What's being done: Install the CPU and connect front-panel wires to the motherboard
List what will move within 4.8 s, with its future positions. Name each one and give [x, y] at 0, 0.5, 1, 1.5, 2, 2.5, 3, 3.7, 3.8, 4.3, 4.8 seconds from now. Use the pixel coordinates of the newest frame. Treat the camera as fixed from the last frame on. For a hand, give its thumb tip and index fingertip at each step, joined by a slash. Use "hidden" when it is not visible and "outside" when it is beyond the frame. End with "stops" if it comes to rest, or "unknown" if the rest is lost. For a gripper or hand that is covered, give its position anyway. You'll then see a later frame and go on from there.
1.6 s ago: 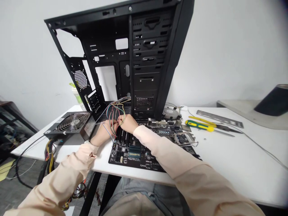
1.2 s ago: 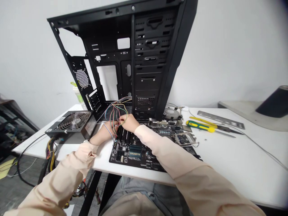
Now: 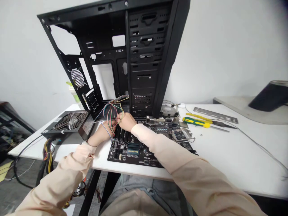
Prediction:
right hand: [118, 119]/[117, 122] [118, 118]/[116, 121] [119, 116]/[117, 117] [119, 117]/[115, 115] [118, 121]/[115, 124] [118, 120]/[116, 122] [118, 120]/[116, 122] [118, 125]/[115, 126] [118, 124]/[115, 126] [116, 123]/[115, 124] [123, 118]/[118, 108]

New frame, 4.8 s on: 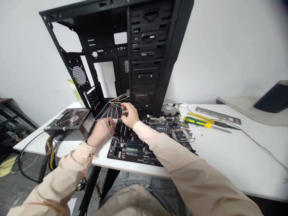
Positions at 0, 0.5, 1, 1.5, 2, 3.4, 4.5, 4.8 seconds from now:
left hand: [113, 126]/[114, 127] [113, 127]/[113, 128] [114, 127]/[115, 131] [116, 125]/[114, 131] [116, 125]/[115, 130] [113, 125]/[113, 130] [111, 136]/[115, 137] [111, 137]/[115, 137]
right hand: [123, 116]/[119, 106] [119, 123]/[119, 125] [118, 125]/[118, 126] [118, 124]/[115, 126] [118, 123]/[115, 125] [123, 97]/[120, 92] [115, 130]/[113, 132] [116, 129]/[114, 133]

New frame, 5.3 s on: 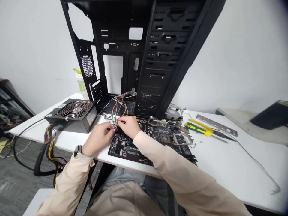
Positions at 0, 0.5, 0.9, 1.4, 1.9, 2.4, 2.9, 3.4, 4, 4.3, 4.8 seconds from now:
left hand: [113, 129]/[115, 132] [112, 129]/[114, 132] [114, 131]/[116, 134] [114, 133]/[116, 136] [114, 135]/[115, 137] [115, 135]/[115, 136] [114, 135]/[116, 136] [114, 135]/[115, 137] [114, 135]/[116, 136] [115, 135]/[116, 136] [113, 134]/[114, 138]
right hand: [117, 121]/[117, 127] [118, 126]/[119, 132] [118, 131]/[117, 133] [116, 131]/[117, 134] [115, 130]/[116, 133] [115, 127]/[117, 132] [115, 130]/[115, 131] [115, 130]/[115, 131] [114, 128]/[116, 128] [114, 128]/[115, 128] [112, 128]/[111, 130]

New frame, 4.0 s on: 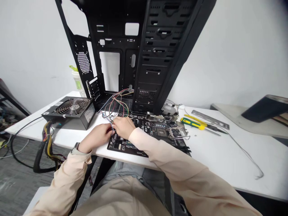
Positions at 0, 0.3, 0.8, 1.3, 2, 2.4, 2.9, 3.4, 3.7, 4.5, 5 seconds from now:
bundle of multicolored front-panel wires: [114, 103] [114, 104] [114, 104] [114, 104] [118, 105] [118, 104] [117, 103] [116, 103] [117, 103] [120, 103] [126, 107]
left hand: [113, 131]/[114, 132] [113, 131]/[115, 132] [111, 131]/[112, 134] [114, 128]/[114, 129] [109, 124]/[111, 127] [114, 135]/[116, 138] [113, 133]/[113, 136] [111, 132]/[112, 135] [112, 128]/[112, 129] [104, 128]/[98, 121] [108, 140]/[91, 127]
right hand: [112, 125]/[114, 125] [112, 124]/[113, 124] [110, 124]/[109, 126] [110, 121]/[115, 125] [121, 108]/[117, 110] [115, 111]/[118, 112] [112, 120]/[113, 119] [112, 124]/[109, 121] [111, 124]/[109, 122] [133, 106]/[126, 106] [147, 142]/[145, 167]

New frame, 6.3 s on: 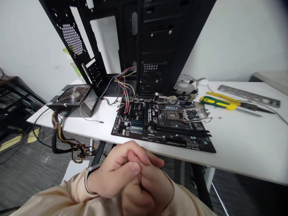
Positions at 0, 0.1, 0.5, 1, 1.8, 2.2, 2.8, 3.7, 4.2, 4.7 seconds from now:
square silver CPU chip: hidden hidden hidden hidden hidden hidden hidden hidden [199, 97] [187, 100]
left hand: [142, 165]/[148, 166] [141, 163]/[147, 165] [142, 163]/[148, 167] [142, 162]/[152, 157] [116, 108]/[118, 105] [135, 118]/[137, 117] [168, 169]/[176, 146] [170, 163]/[174, 150] [168, 160]/[173, 150] [169, 159]/[175, 152]
right hand: [135, 149]/[152, 200] [133, 150]/[153, 200] [134, 153]/[149, 201] [132, 148]/[145, 199] [227, 149]/[221, 174] unknown

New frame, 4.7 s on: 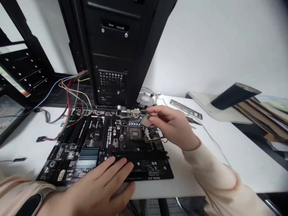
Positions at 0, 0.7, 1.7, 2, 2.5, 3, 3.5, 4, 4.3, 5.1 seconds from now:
square silver CPU chip: [146, 121] [141, 136] [140, 131] [136, 134] [136, 134] [136, 134] [136, 134] [142, 124] [147, 123] [152, 117]
left hand: [128, 203]/[135, 187] [127, 202]/[133, 187] [127, 204]/[133, 186] [125, 201]/[133, 186] [125, 202]/[133, 185] [125, 200]/[132, 186] [124, 202]/[133, 186] [124, 202]/[132, 186] [124, 203]/[133, 186] [122, 205]/[132, 187]
right hand: [149, 117]/[145, 112] [146, 135]/[137, 133] [142, 126]/[135, 126] [136, 130]/[129, 130] [136, 129]/[128, 128] [136, 129]/[129, 128] [136, 129]/[129, 127] [145, 123]/[138, 109] [147, 124]/[145, 122] [153, 111]/[147, 108]

